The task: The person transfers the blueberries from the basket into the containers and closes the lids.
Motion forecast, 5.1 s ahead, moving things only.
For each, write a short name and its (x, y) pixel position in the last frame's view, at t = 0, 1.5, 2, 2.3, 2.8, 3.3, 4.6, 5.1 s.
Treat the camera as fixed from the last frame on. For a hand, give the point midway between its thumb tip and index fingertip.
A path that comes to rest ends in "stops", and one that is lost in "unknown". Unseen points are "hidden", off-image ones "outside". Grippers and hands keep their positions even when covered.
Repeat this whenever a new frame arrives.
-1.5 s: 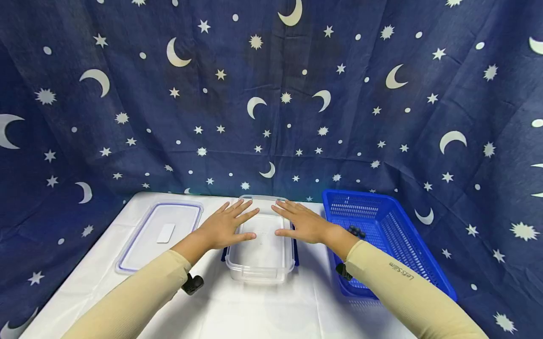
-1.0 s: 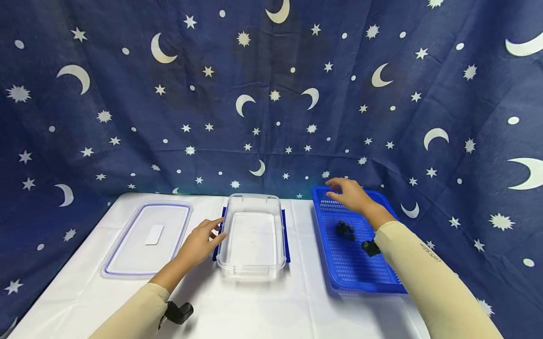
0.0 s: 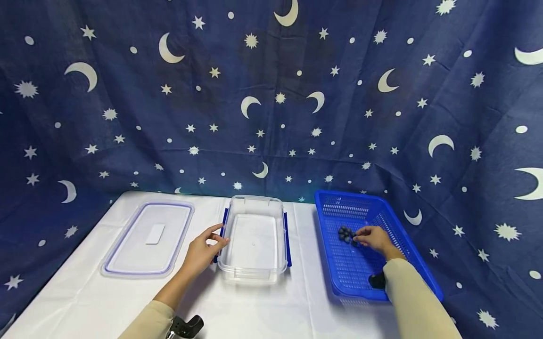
blueberry: (355, 242) (355, 242) (357, 240) (354, 235) (345, 229) (333, 221) (311, 200) (300, 197)
right hand: (360, 240) (360, 245) (362, 242) (360, 239) (348, 230) (335, 223) (314, 202) (302, 198)

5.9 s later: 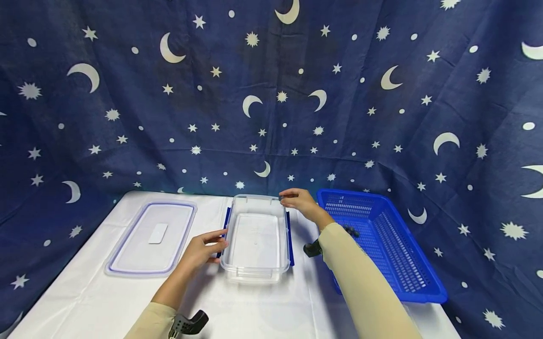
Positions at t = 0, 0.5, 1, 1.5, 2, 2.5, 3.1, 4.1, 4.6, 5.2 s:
blueberry: (281, 198) (264, 199) (250, 204) (244, 214) (242, 217) (237, 222) stops
right hand: (282, 199) (265, 201) (252, 206) (246, 217) (243, 219) (244, 217) (310, 187) (361, 235) stops

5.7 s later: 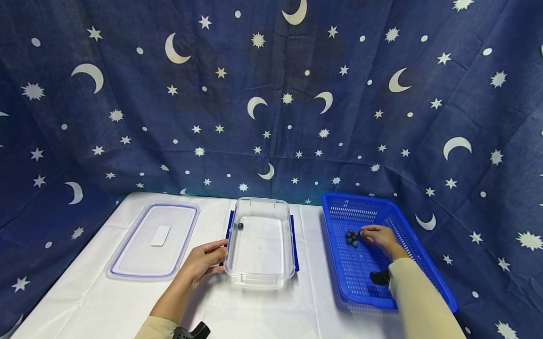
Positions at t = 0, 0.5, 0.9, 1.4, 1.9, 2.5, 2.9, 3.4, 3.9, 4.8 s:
blueberry: (359, 233) (353, 224) (344, 218) (336, 210) (324, 203) (306, 198) (296, 199) (282, 200) (275, 201) (256, 210)
right hand: (365, 234) (357, 225) (349, 218) (341, 210) (328, 203) (308, 199) (299, 200) (282, 202) (276, 201) (257, 210)

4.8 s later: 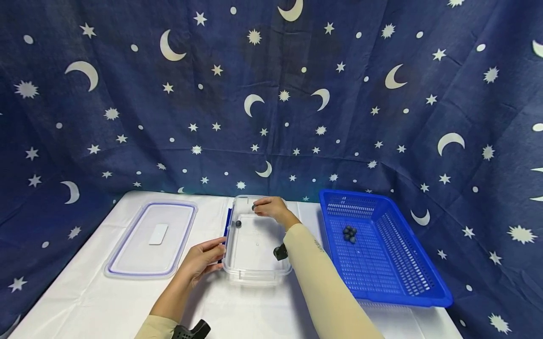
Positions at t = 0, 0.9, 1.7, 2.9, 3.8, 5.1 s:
blueberry: (254, 207) (249, 219) (239, 220) stops
right hand: (255, 208) (251, 217) (310, 185) (360, 230) (358, 233) (360, 223)

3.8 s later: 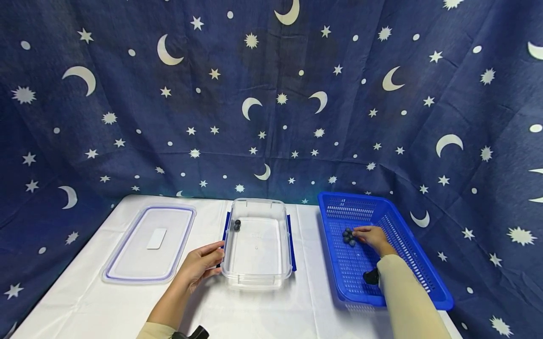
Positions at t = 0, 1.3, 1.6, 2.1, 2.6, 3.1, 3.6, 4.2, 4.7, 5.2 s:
blueberry: (353, 233) (356, 224) (351, 222) (342, 216) (335, 213) (330, 211) (323, 204) (308, 199) (295, 198) (281, 201)
right hand: (357, 235) (359, 225) (354, 222) (346, 217) (339, 214) (333, 212) (326, 204) (310, 200) (296, 200) (283, 202)

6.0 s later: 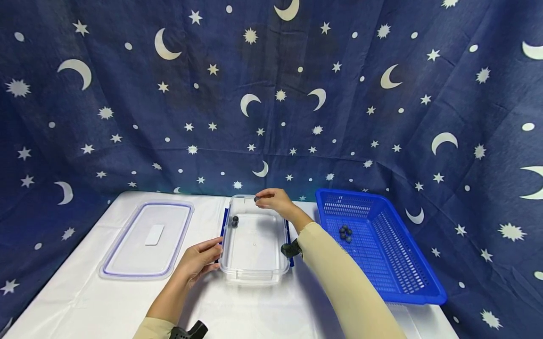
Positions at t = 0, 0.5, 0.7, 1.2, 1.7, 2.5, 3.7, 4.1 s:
blueberry: (256, 199) (250, 207) (247, 211) (248, 216) (242, 219) stops
right hand: (257, 200) (250, 209) (249, 213) (248, 218) (258, 201) (359, 204) (354, 234) (354, 234)

